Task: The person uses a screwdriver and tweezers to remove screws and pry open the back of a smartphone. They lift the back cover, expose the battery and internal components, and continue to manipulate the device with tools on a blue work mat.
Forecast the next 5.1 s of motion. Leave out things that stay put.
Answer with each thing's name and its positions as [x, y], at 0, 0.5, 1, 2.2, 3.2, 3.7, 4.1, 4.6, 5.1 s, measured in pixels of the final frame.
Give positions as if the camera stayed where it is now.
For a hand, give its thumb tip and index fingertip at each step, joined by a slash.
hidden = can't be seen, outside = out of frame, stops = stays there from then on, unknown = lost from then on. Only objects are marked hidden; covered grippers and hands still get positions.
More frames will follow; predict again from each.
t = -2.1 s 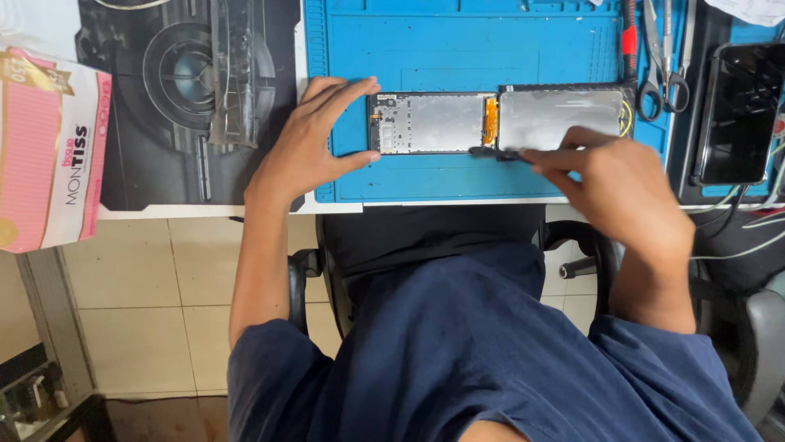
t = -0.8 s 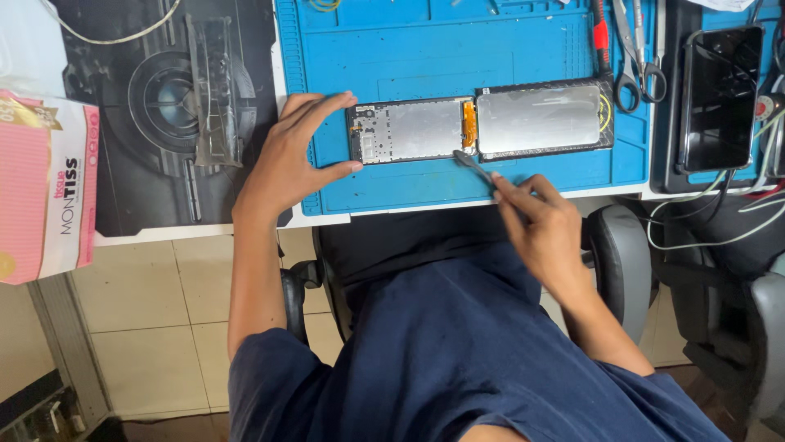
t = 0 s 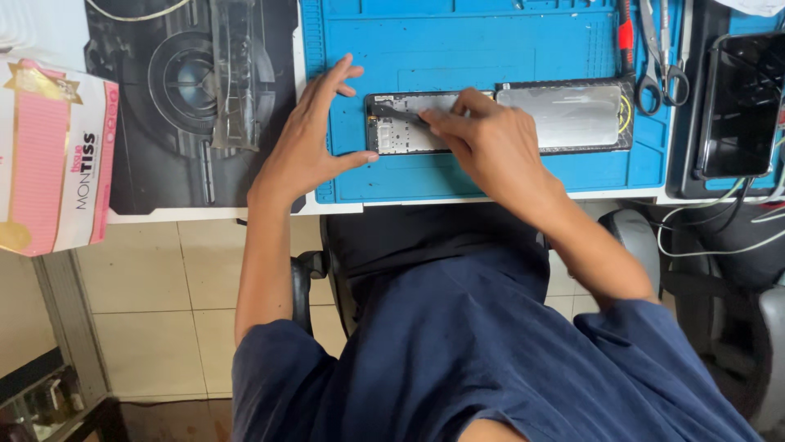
small dark cleaning brush: [415, 119] [407, 86] [406, 100] [456, 94] [410, 92] [404, 149] [433, 138] [488, 155] [510, 155]
left hand: [375, 165]/[350, 55] [376, 164]/[332, 40] [376, 168]/[337, 44] [378, 163]/[369, 78] [378, 167]/[358, 63] [376, 176]/[353, 46] [382, 176]/[341, 42] [382, 161]/[343, 37] [381, 161]/[348, 39]
right hand: [438, 131]/[426, 114] [425, 106]/[416, 97] [430, 105]/[423, 94] [487, 104]/[474, 89] [425, 106]/[415, 93] [427, 157]/[417, 141] [452, 149]/[439, 137] [513, 158]/[501, 141] [538, 169]/[532, 147]

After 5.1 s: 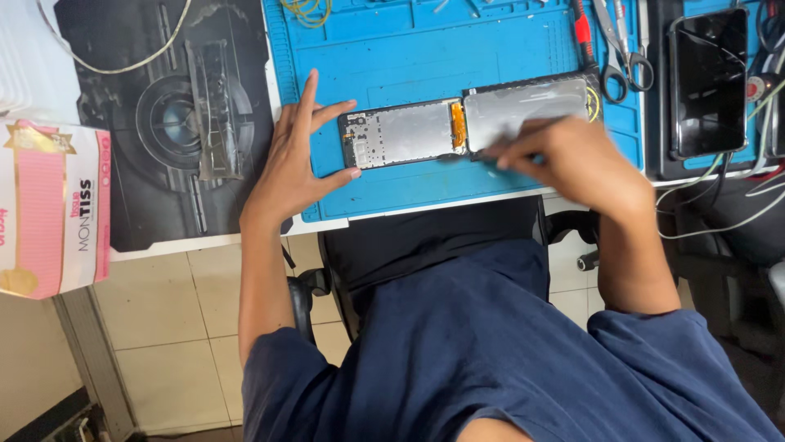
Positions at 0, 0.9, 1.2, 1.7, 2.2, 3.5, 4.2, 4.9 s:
small dark cleaning brush: [478, 156] [477, 95] [472, 104] [413, 107] [398, 109] [403, 143] [393, 110] [469, 116]
right hand: [507, 166]/[499, 146] [500, 113]/[493, 94] [500, 132]/[491, 123] [437, 135]/[425, 124] [417, 134]/[405, 127] [416, 154]/[401, 143] [413, 126]/[399, 116] [487, 129]/[474, 115]

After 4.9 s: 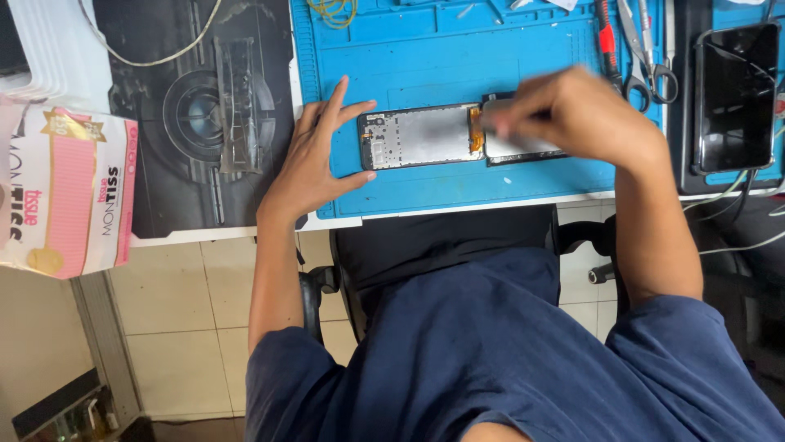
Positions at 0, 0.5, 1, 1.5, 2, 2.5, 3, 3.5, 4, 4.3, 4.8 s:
small dark cleaning brush: [488, 119] [598, 15] outside [619, 1] outside stops
left hand: [370, 181]/[341, 74] [376, 183]/[337, 107] [386, 325]/[390, 307] [370, 329]/[388, 322] [373, 320]/[396, 318] [370, 306]/[371, 270] [381, 313]/[378, 271] [400, 344]/[413, 308] [343, 187]/[288, 80] [380, 198]/[354, 98] [376, 191]/[358, 125]
right hand: [505, 132]/[493, 117] [638, 47]/[623, 21] [669, 33]/outside [620, 64]/[615, 17] [650, 64]/[646, 13] outside outside [740, 38]/[750, 21] [571, 62]/[563, 37] [392, 141]/[380, 130] [380, 127]/[374, 120]

